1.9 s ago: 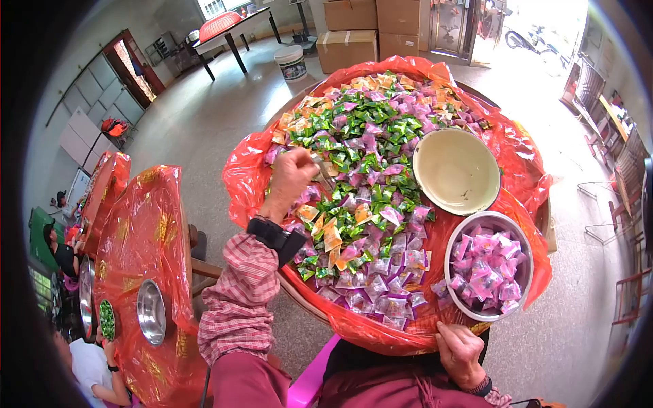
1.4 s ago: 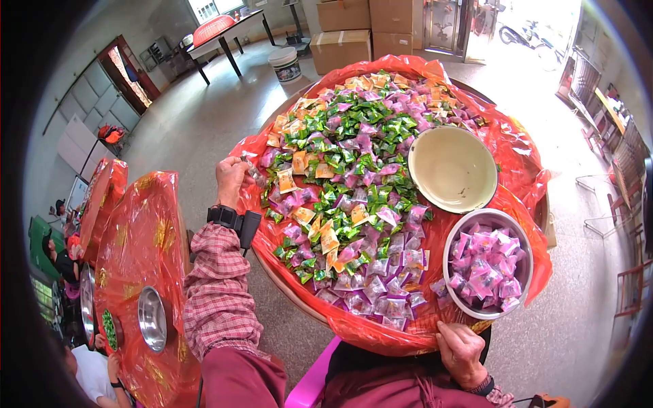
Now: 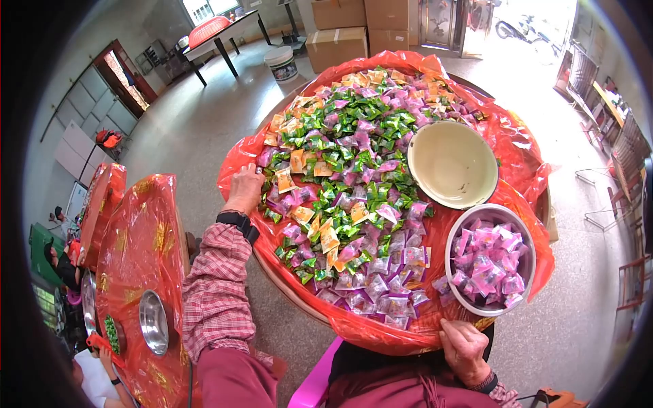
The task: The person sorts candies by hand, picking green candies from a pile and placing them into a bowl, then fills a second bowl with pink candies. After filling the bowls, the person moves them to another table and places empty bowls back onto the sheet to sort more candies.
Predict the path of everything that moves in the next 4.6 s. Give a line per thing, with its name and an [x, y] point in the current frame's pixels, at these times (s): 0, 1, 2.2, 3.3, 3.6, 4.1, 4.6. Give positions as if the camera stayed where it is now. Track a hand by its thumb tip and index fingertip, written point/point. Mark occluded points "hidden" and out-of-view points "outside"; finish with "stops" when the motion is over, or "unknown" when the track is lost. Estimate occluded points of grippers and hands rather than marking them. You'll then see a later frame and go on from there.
pink wrapped candy: hidden hidden hidden hidden [360, 277] [355, 270] [492, 263]
left hand: [254, 188]/[258, 184] [300, 185]/[297, 176] [461, 299]/[472, 279] [386, 289]/[387, 271] [357, 286]/[361, 269] [357, 279]/[359, 266] [493, 264]/[500, 241]
right hand: [443, 333]/[444, 322] [442, 335]/[447, 323] [442, 347]/[446, 330] stops

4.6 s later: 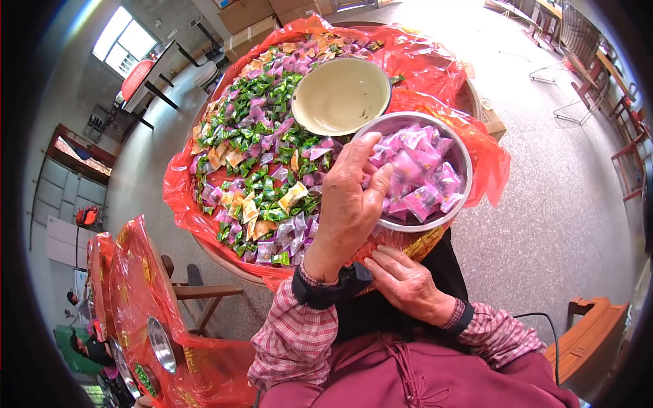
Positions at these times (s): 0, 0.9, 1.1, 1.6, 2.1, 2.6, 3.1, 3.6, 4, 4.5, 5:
purple clear-wrapped candy: hidden [305, 177] [288, 162] [332, 146] hidden hidden hidden hidden hidden hidden hidden
pink wrapped candy: hidden hidden hidden hidden [313, 157] [374, 130] hidden hidden hidden hidden hidden
pink wrapped candy: hidden hidden hidden hidden hidden hidden hidden [318, 148] [354, 128] [402, 129] hidden
left hand: [377, 166]/[372, 139] [305, 180]/[303, 171] [293, 167]/[292, 160] [338, 153]/[334, 131] [311, 154]/[312, 147] [373, 132]/[374, 121] [329, 151]/[320, 149] [317, 147]/[312, 150] [351, 122]/[355, 125] [401, 124]/[394, 122] [307, 157]/[308, 151]

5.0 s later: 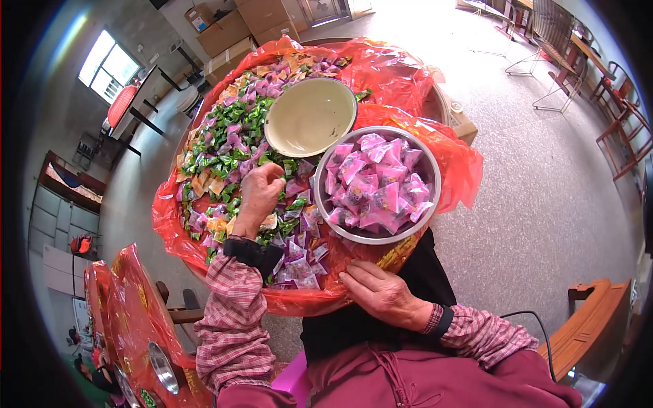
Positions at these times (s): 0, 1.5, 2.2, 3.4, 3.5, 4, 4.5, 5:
pink wrapped candy: hidden hidden hidden hidden hidden [220, 249] [292, 230] [377, 217]
left hand: [282, 180]/[282, 173] [418, 173]/[416, 154] [377, 247]/[377, 233] [244, 244]/[244, 232] [228, 241]/[227, 229] [223, 254]/[218, 245] [287, 241]/[286, 218] [372, 237]/[384, 222]
right hand: [354, 292]/[345, 274] [360, 293]/[346, 273] [358, 299]/[351, 288] [355, 292]/[342, 274] stops

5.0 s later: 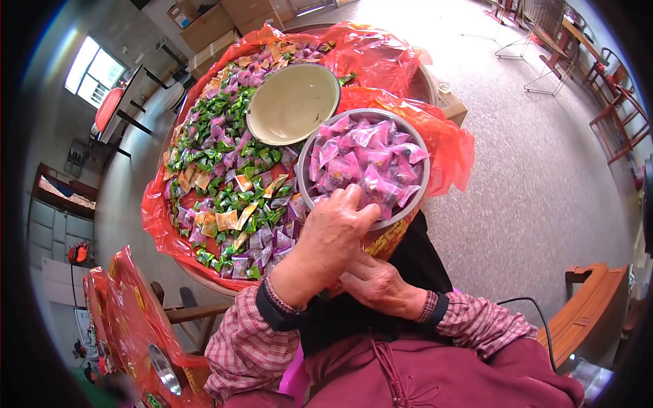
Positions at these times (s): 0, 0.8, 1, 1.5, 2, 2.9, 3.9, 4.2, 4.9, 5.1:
pink wrapped candy: hidden hidden hidden [196, 237] [190, 237] [330, 185] hidden hidden hidden hidden
pink wrapped candy: hidden hidden hidden hidden hidden hidden [189, 215] [192, 215] [244, 184] [297, 174]
left hand: [358, 223]/[370, 207] [242, 220]/[238, 211] [184, 240]/[182, 237] [201, 245]/[193, 230] [194, 245]/[190, 238] [338, 212]/[340, 186] [185, 218]/[183, 213] [190, 218]/[186, 212] [246, 196]/[244, 179] [293, 190]/[292, 166]

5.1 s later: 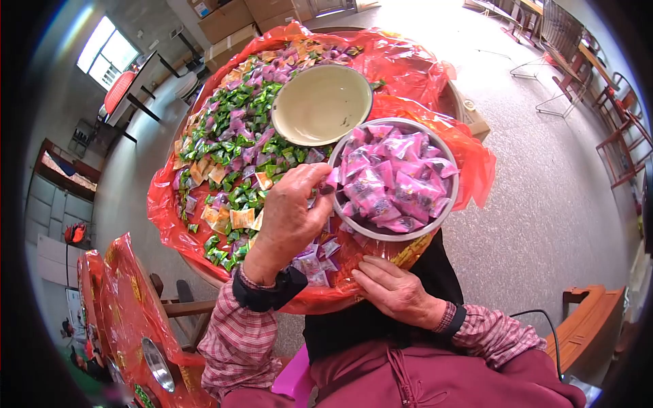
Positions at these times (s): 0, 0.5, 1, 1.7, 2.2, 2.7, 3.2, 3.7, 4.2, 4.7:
pink wrapped candy: [333, 177] [368, 136] hidden hidden hidden hidden hidden hidden hidden hidden
pink wrapped candy: hidden hidden hidden [225, 193] [231, 198] [336, 165] [405, 173] hidden hidden hidden
left hand: [327, 194]/[328, 169] [384, 169]/[387, 150] [211, 206]/[207, 196] [222, 203]/[217, 191] [231, 201]/[225, 191] [336, 175]/[336, 153] [409, 194]/[412, 167] [246, 214]/[237, 201] [245, 196]/[236, 182] [245, 166]/[247, 158]

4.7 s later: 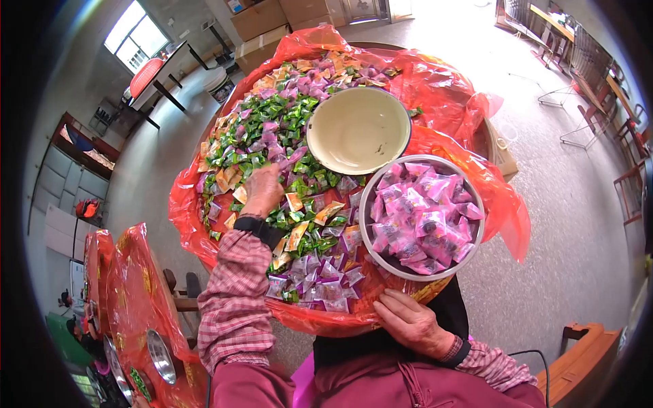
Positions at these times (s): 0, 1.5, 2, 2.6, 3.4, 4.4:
metal bowl of pink candies: [422, 217] [422, 217] [424, 218] [426, 217] [170, 328] [175, 406]
left hand: [274, 182]/[277, 173] [368, 202]/[365, 184] [372, 220]/[381, 198] [364, 228]/[371, 208] [171, 354]/[166, 346] outside

